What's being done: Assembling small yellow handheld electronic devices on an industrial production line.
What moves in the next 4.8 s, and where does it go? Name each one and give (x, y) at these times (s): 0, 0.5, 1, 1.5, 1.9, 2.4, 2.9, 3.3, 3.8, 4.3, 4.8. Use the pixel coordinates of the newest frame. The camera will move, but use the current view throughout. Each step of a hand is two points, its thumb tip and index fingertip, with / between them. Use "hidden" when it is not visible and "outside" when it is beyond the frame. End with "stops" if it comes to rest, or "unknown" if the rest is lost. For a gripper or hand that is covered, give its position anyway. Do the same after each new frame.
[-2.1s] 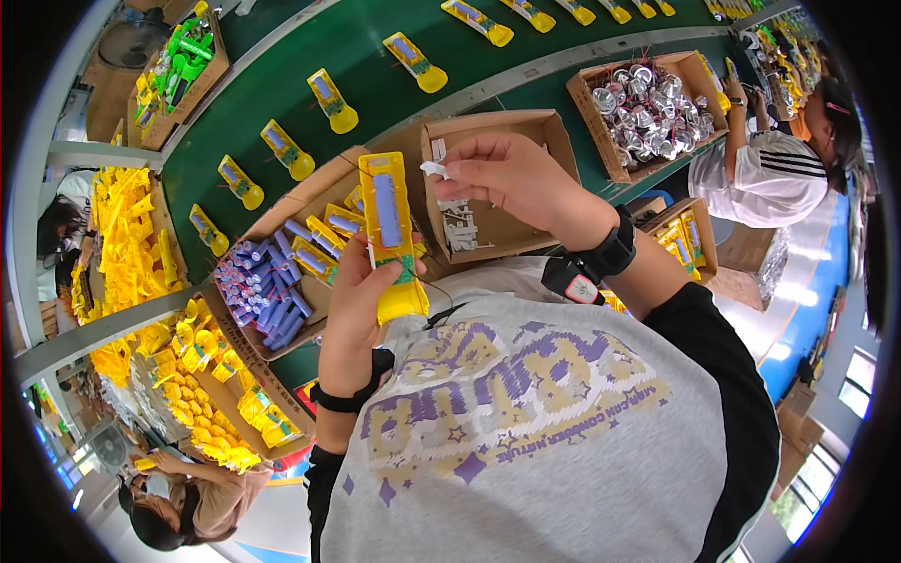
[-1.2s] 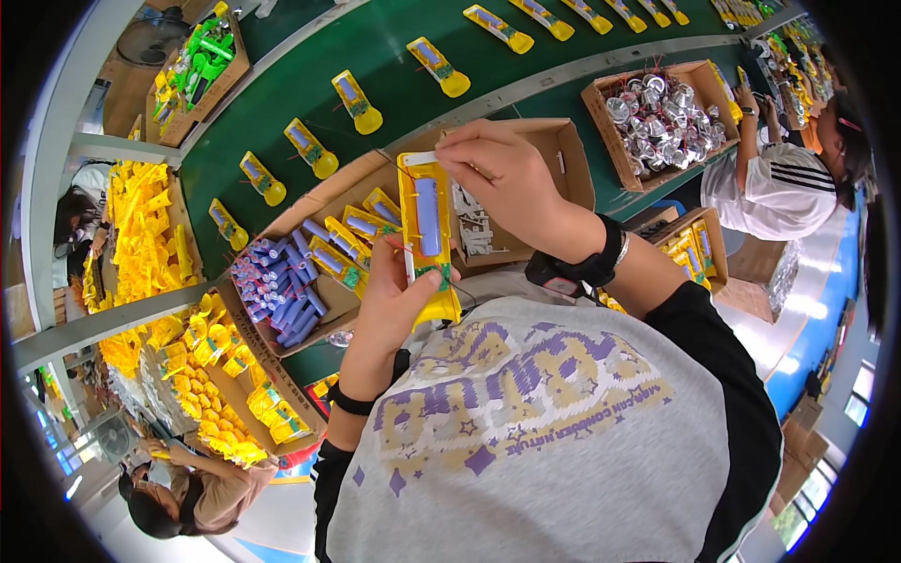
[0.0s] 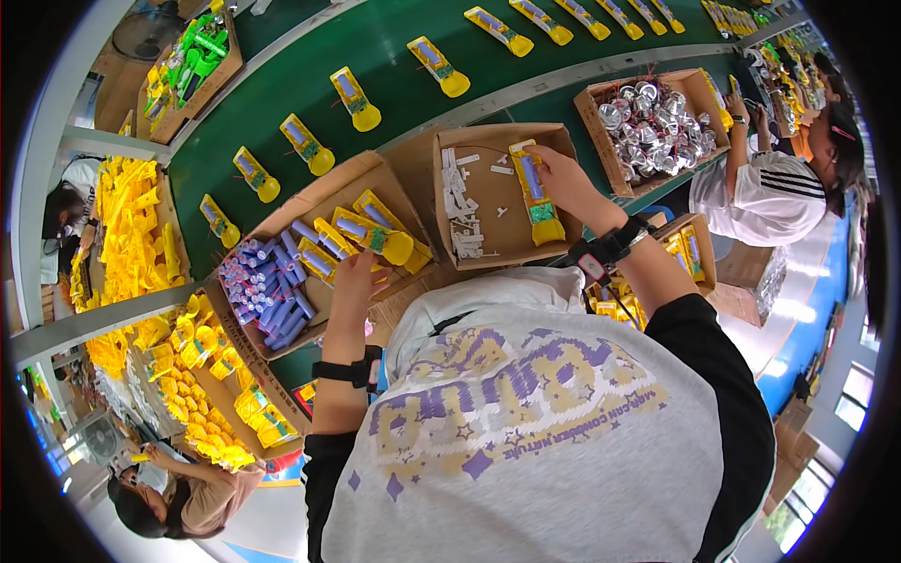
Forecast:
yellow housing with battery: (372, 236) (372, 234) (369, 246) (379, 243) (386, 244) (395, 249) (406, 260) (412, 266) (412, 263) (484, 198) (509, 195)
small white plastic strip: hidden hidden hidden (450, 183) (449, 188) (449, 195) (426, 195) (404, 178) (402, 178) hidden hidden
left hand: (368, 249)/(372, 254) (371, 231)/(372, 237) (363, 250)/(365, 236) (384, 264)/(382, 232) (393, 264)/(392, 232) (401, 270)/(396, 237) (415, 277)/(408, 243) (423, 283)/(414, 242) (426, 278)/(415, 240) (454, 250)/(439, 228) (383, 243)/(373, 243)
right hand: (541, 166)/(528, 148) (473, 210)/(468, 200) (486, 207)/(484, 202) (461, 192)/(446, 184) (492, 319)/(487, 312) (452, 205)/(437, 206) (448, 199)/(433, 192) (439, 185)/(432, 175) (434, 191)/(417, 179) (472, 188)/(483, 147) (503, 184)/(518, 156)

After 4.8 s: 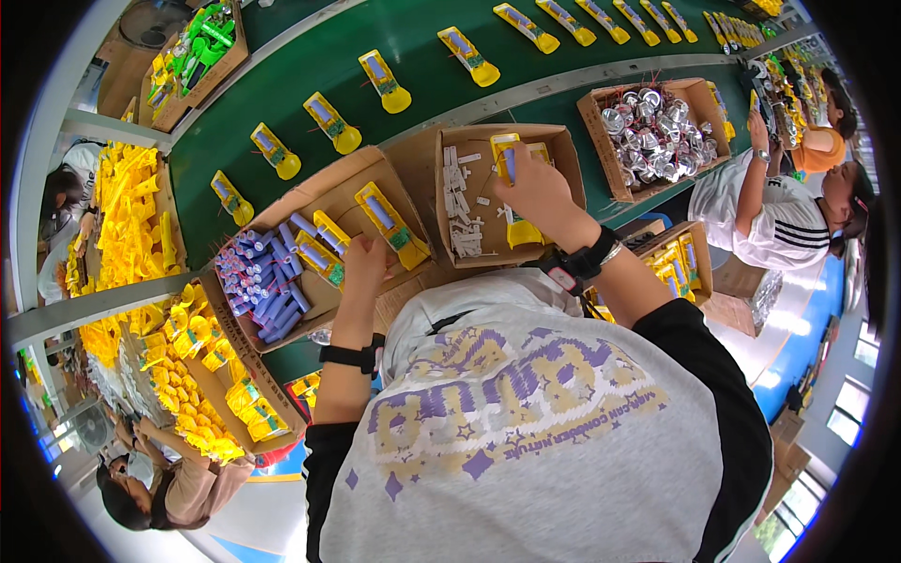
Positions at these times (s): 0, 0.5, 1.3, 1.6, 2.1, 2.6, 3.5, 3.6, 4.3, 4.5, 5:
yellow housing with battery: (514, 187) (512, 167) stops
yellow housing with battery: (390, 224) (389, 225) (381, 234) (372, 238) (385, 240) (416, 251) (366, 230) (379, 218) stops
yellow housing with battery: (332, 234) (332, 234) (332, 234) (332, 234) (332, 234) (332, 234) (332, 234) (332, 234) (332, 234) (366, 254) (362, 247)
small white plastic strip: hidden hidden hidden (440, 212) (421, 222) (400, 198) hidden hidden hidden hidden hidden
left hand: (381, 236)/(371, 237) (390, 220)/(388, 233) (384, 232)/(386, 239) (378, 246)/(380, 240) (399, 252)/(390, 242) (432, 271)/(415, 259) (367, 225)/(371, 235) (370, 222)/(374, 232) (351, 249)/(327, 252) (358, 250)/(335, 256) (360, 237)/(343, 246)
right hand: (505, 181)/(520, 155) (482, 208)/(481, 195) (483, 213)/(478, 209) (454, 225)/(457, 208) (449, 229)/(440, 214) (426, 203)/(424, 192) (485, 235)/(482, 227) (487, 239)/(484, 231) (482, 230)/(477, 227) (487, 231)/(476, 223) (485, 230)/(474, 216)

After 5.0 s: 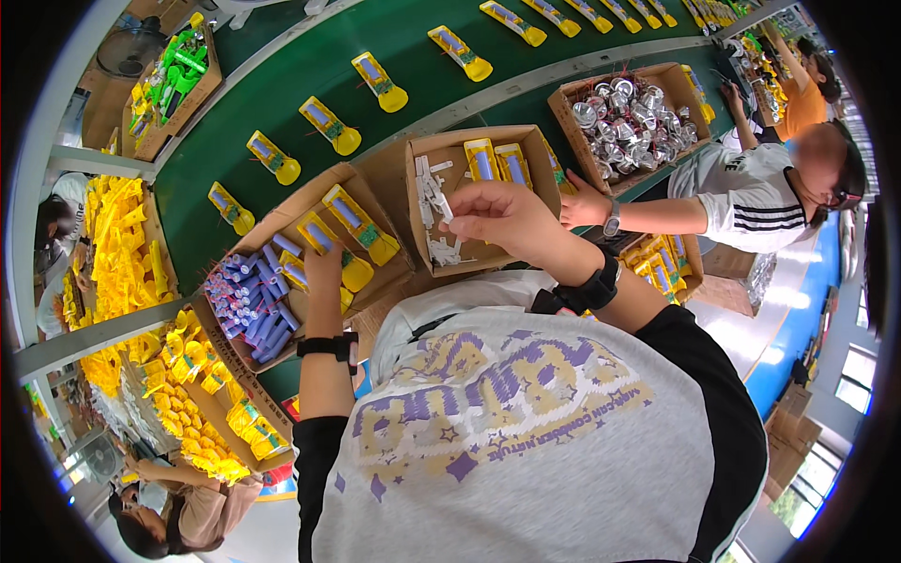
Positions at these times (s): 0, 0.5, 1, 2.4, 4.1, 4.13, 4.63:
yellow housing with battery: (334, 251) (331, 271) (338, 291) (349, 261) (548, 286) (547, 288) (528, 305)
small white plastic strip: (445, 208) (399, 217) (369, 206) hidden (482, 224) (482, 225) (494, 208)
left hand: (340, 242)/(325, 252) (394, 275)/(357, 258) (397, 284)/(365, 264) (326, 257)/(317, 257) (462, 301)/(442, 262) (466, 303)/(442, 262) (467, 307)/(458, 255)
right hand: (457, 225)/(445, 212) (416, 227)/(402, 214) (406, 216)/(393, 206) (547, 207)/(564, 180) (501, 237)/(486, 217) (500, 237)/(485, 218) (504, 208)/(482, 206)

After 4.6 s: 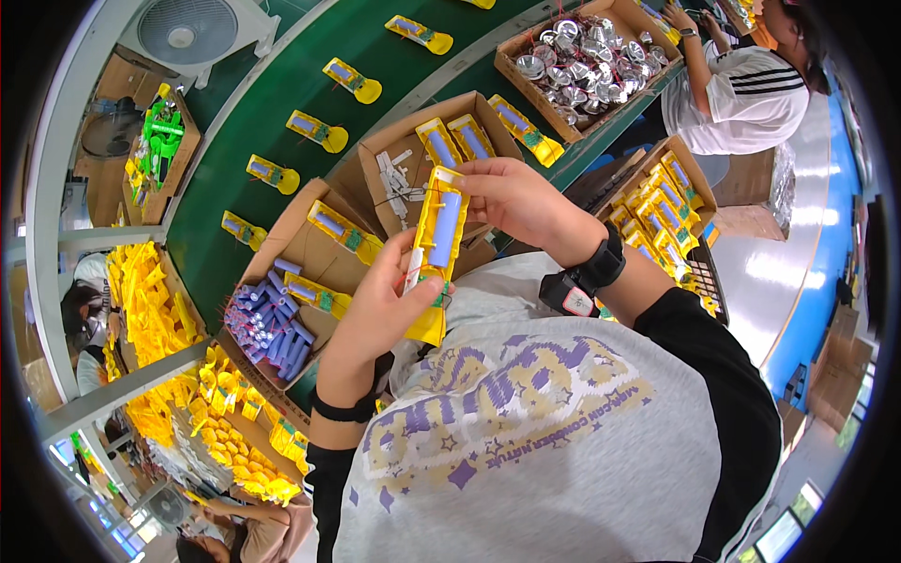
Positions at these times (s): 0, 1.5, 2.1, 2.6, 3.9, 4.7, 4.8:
yellow housing with battery: (438, 253) (300, 400) (353, 277) (335, 271) (319, 272) stops
yellow housing with battery: (318, 296) (318, 296) (318, 296) (318, 296) (319, 304) (347, 277) (346, 273)
small white plastic strip: (448, 177) (307, 187) (340, 184) hidden hidden hidden hidden
small white plastic strip: hidden hidden hidden hidden (362, 210) (334, 266) (317, 238)
left hand: (438, 280)/(428, 233) (342, 550)/(330, 322) (361, 284)/(363, 245) (336, 269)/(341, 267) (314, 300)/(318, 299) (362, 299)/(340, 283) (367, 297)/(340, 281)
right hand: (458, 175)/(441, 180) (336, 189)/(290, 184) (346, 188)/(340, 184) (451, 194)/(449, 192) (395, 228)/(374, 222) (342, 254)/(340, 248) (331, 221)/(329, 214)

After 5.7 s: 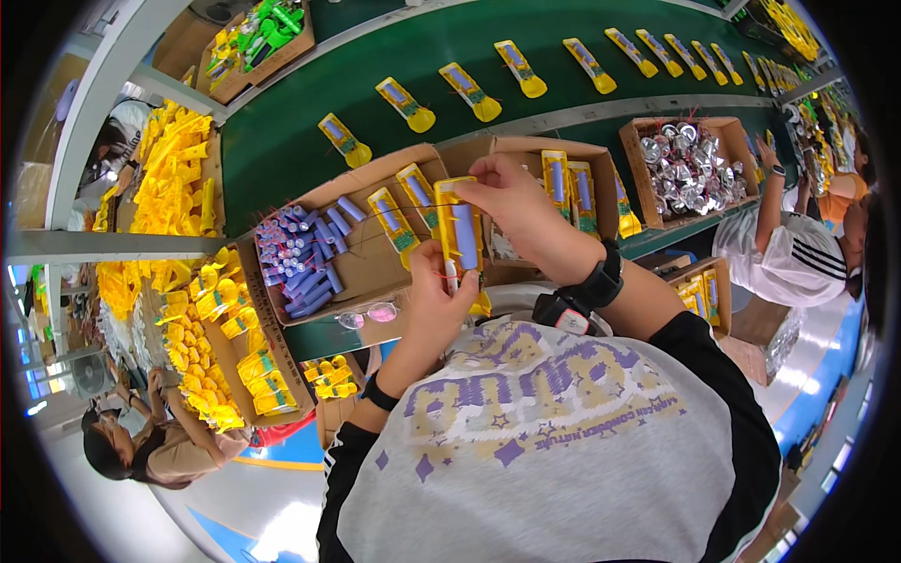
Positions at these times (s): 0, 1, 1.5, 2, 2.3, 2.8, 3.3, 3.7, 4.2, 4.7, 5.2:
yellow housing with battery: (556, 180) (565, 187) (410, 165) (275, 161) (280, 178) (267, 170) stops
yellow housing with battery: (418, 194) (418, 194) (418, 194) (418, 194) (434, 196) (319, 154) (256, 170) (232, 212) (234, 196) stops
yellow housing with battery: (462, 243) (315, 162) (307, 155) stops
yellow housing with battery: (626, 211) (626, 211) (626, 211) (626, 211) (626, 211) (626, 211) (626, 211) (626, 211) (613, 189) (631, 189) (476, 294)
left hand: (469, 273)/(446, 242) (312, 154)/(316, 158) (325, 160)/(331, 155) (275, 144)/(278, 147) (281, 160)/(276, 167) (325, 167)/(338, 167) (250, 165)/(249, 164) (233, 182)/(232, 191) (264, 184)/(261, 170) (349, 260)/(356, 251) (440, 233)/(464, 234)
right hand: (459, 183)/(466, 173) (559, 214)/(588, 200) (413, 197)/(444, 171) (424, 204)/(437, 177) (443, 226)/(462, 199) (334, 194)/(351, 157) (446, 235)/(457, 207) (575, 220)/(606, 211) (624, 212)/(630, 198) (628, 225)/(647, 211) (528, 311)/(522, 270)

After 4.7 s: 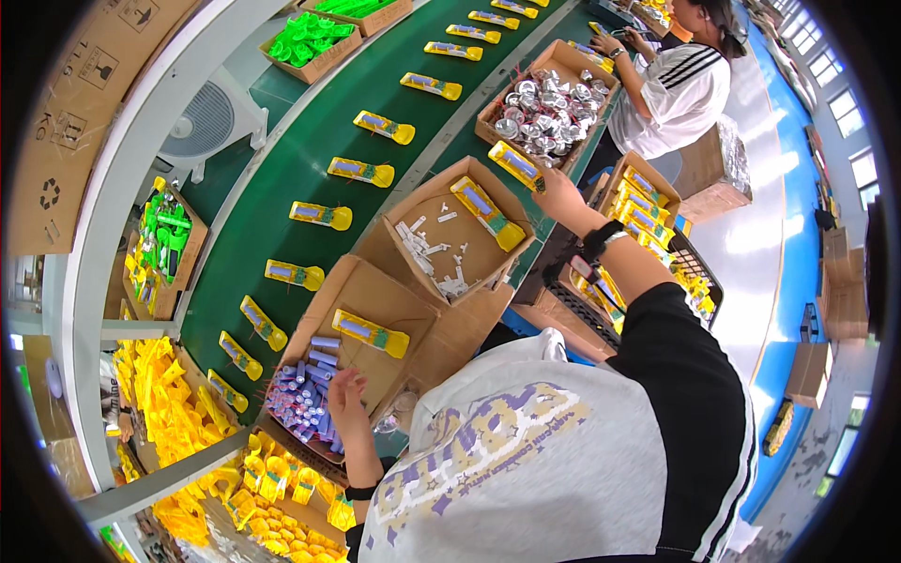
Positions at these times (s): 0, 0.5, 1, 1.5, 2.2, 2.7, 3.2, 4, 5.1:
yellow housing with battery: (518, 167) (458, 343) (437, 326) (405, 360) (392, 388) (374, 435) (387, 447) (345, 426) (352, 418)
white rounded plastic piece: hidden hidden hidden hidden hidden (500, 228) (374, 378) (360, 374) (366, 366)
left hand: (351, 382)/(351, 372) (399, 318)/(417, 305) (442, 357)/(436, 319) (412, 388)/(406, 350) (377, 404)/(392, 372) (369, 433)/(377, 414) (364, 443)/(380, 416) (296, 451)/(324, 415) (413, 473)/(388, 442)
right hand: (536, 196)/(542, 173) (502, 324)/(474, 301) (537, 203)/(534, 185) (523, 215)/(512, 205) (513, 206)/(509, 199) (507, 242)/(496, 237) (391, 391)/(352, 377) (375, 401)/(368, 398) (370, 385)/(377, 372)

